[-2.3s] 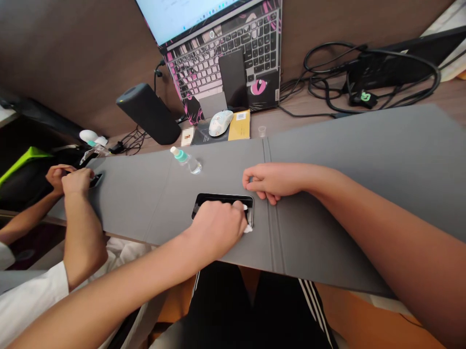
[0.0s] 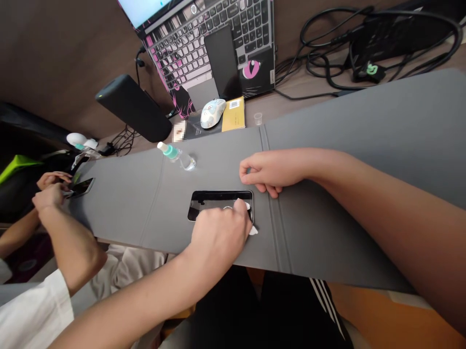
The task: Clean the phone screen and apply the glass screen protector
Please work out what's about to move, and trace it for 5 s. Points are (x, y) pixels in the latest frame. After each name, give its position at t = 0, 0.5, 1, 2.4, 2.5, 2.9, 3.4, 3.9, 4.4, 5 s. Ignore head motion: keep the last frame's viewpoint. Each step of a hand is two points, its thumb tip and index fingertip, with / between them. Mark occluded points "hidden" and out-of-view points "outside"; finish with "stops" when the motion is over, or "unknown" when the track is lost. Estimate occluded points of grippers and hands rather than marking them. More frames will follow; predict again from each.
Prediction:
black-screen smartphone: (220, 206) (220, 206) (220, 206) (220, 206) (220, 206) (217, 199) (234, 156) (231, 158) (217, 172) (213, 172)
crumpled white tissue: (250, 219) (253, 197) (252, 223) (182, 187) (182, 187) (184, 181) (199, 172) hidden hidden hidden
left hand: (234, 215)/(231, 218) (237, 190)/(234, 194) (236, 213)/(230, 220) (179, 187)/(171, 198) (180, 185)/(172, 197) (183, 190)/(186, 196) (225, 183)/(200, 118) (227, 174)/(220, 133) (220, 220)/(215, 150) (214, 225)/(213, 144)
right hand: (245, 186)/(249, 185) (245, 180)/(249, 185) (244, 184)/(248, 184) (227, 176)/(240, 181) (219, 188)/(230, 181) (221, 211)/(212, 180) (237, 169)/(231, 152) (233, 169)/(222, 141) (215, 179)/(200, 145) (205, 201)/(196, 153)

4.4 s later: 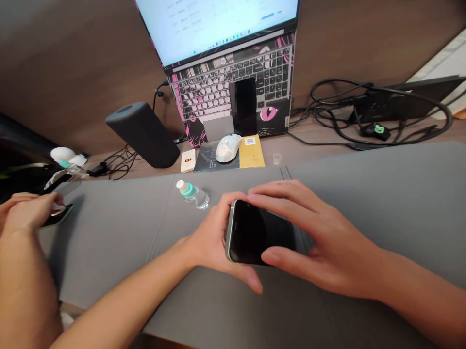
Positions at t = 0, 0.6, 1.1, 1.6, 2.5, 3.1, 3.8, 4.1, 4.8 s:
black-screen smartphone: (261, 235) (259, 237) (260, 242) (260, 239) (260, 241) (261, 245) (261, 245) (259, 244) (260, 239)
left hand: (262, 304)/(250, 200) (262, 322)/(256, 198) (262, 334)/(259, 206) (258, 336)/(261, 200) (253, 333)/(259, 198) (255, 327)/(259, 202) (259, 334)/(254, 205) (260, 331)/(255, 205) (256, 311)/(250, 204)
right hand: (262, 247)/(246, 202) (250, 281)/(241, 211) (254, 293)/(246, 216) (254, 285)/(244, 210) (255, 290)/(246, 214) (257, 292)/(249, 213) (257, 288)/(251, 214) (260, 282)/(253, 212) (271, 255)/(259, 215)

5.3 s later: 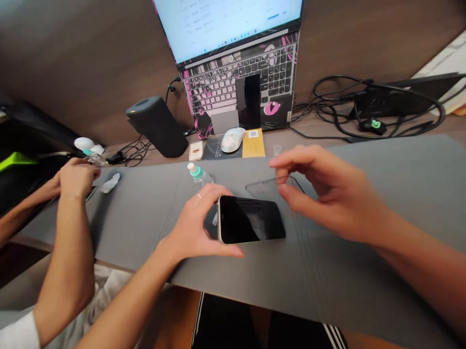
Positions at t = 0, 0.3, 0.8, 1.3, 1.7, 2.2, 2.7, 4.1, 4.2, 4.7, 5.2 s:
black-screen smartphone: (250, 220) (249, 245) (255, 245) stops
crumpled white tissue: (216, 219) (216, 219) (216, 219) (219, 206) (206, 237) (218, 221) (214, 230) (231, 225) (236, 225) (271, 225) (267, 237)
clear glass screen protector: (275, 192) (282, 166) (256, 184) (253, 195) stops
left hand: (246, 257)/(232, 200) (228, 266)/(225, 229) (216, 229)/(219, 217) (217, 209)/(218, 214) (205, 225)/(205, 233) (221, 216)/(220, 222) (217, 221)/(214, 228) (227, 221)/(226, 230) (231, 220)/(229, 230) (261, 220)/(260, 228) (278, 222)/(277, 235)
right hand: (278, 186)/(267, 171) (293, 158)/(282, 149) (250, 196)/(240, 183) (251, 197)/(232, 184) (248, 202)/(234, 195) (249, 206)/(234, 199) (250, 205)/(236, 199) (288, 272)/(276, 227) (287, 272)/(279, 228) (287, 267)/(293, 229) (292, 273)/(304, 232)

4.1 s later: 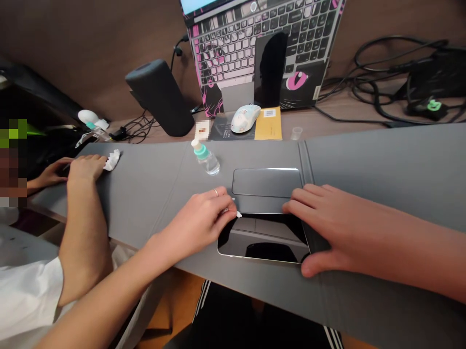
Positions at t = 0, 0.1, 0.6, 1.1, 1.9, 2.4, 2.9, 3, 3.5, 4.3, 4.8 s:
crumpled white tissue: (238, 213) (243, 213) (283, 216) (275, 228) (260, 251) (220, 246) (223, 243) (223, 237) (224, 218) (223, 225) (234, 236)
left hand: (233, 208)/(231, 218) (238, 207)/(235, 217) (272, 210)/(270, 218) (293, 215)/(290, 228) (255, 259)/(262, 268) (214, 254)/(225, 261) (215, 237)/(215, 253) (214, 232)/(216, 245) (215, 216)/(217, 226) (216, 221)/(215, 233) (230, 230)/(228, 245)
right hand: (297, 269)/(288, 219) (297, 268)/(291, 221) (296, 263)/(309, 224) (302, 270)/(322, 229) (305, 270)/(319, 224) (297, 262)/(305, 226) (294, 260)/(299, 222) stops

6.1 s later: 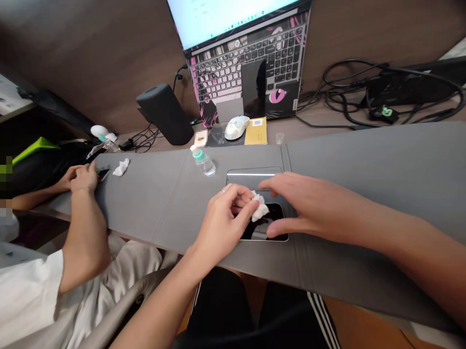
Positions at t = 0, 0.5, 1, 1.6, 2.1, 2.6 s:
crumpled white tissue: (258, 207) (264, 197) (263, 206) (258, 198) (247, 200) (263, 200)
left hand: (256, 202)/(252, 206) (222, 220)/(222, 207) (241, 252)/(218, 189) (235, 246)/(228, 200) (234, 242)/(228, 202) (234, 238)/(229, 203)
right hand: (263, 234)/(264, 201) (273, 196)/(273, 203) (277, 211)/(265, 205) (284, 213)/(253, 207) (258, 215)/(246, 222) (275, 205)/(265, 221)

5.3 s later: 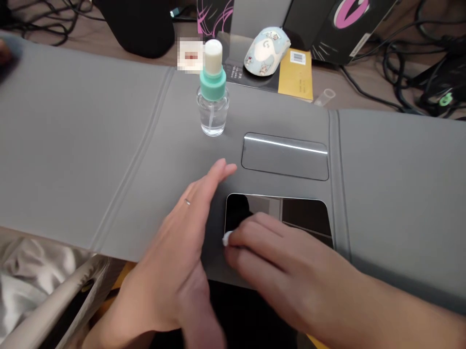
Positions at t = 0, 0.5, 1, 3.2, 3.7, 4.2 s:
crumpled white tissue: (227, 238) (256, 218) (283, 199) (320, 207) (343, 175) hidden
left hand: (266, 290)/(226, 160) (257, 274)/(233, 170) (262, 261)/(234, 165) (285, 164)/(278, 178) (283, 170)/(278, 182) (280, 168)/(291, 174)

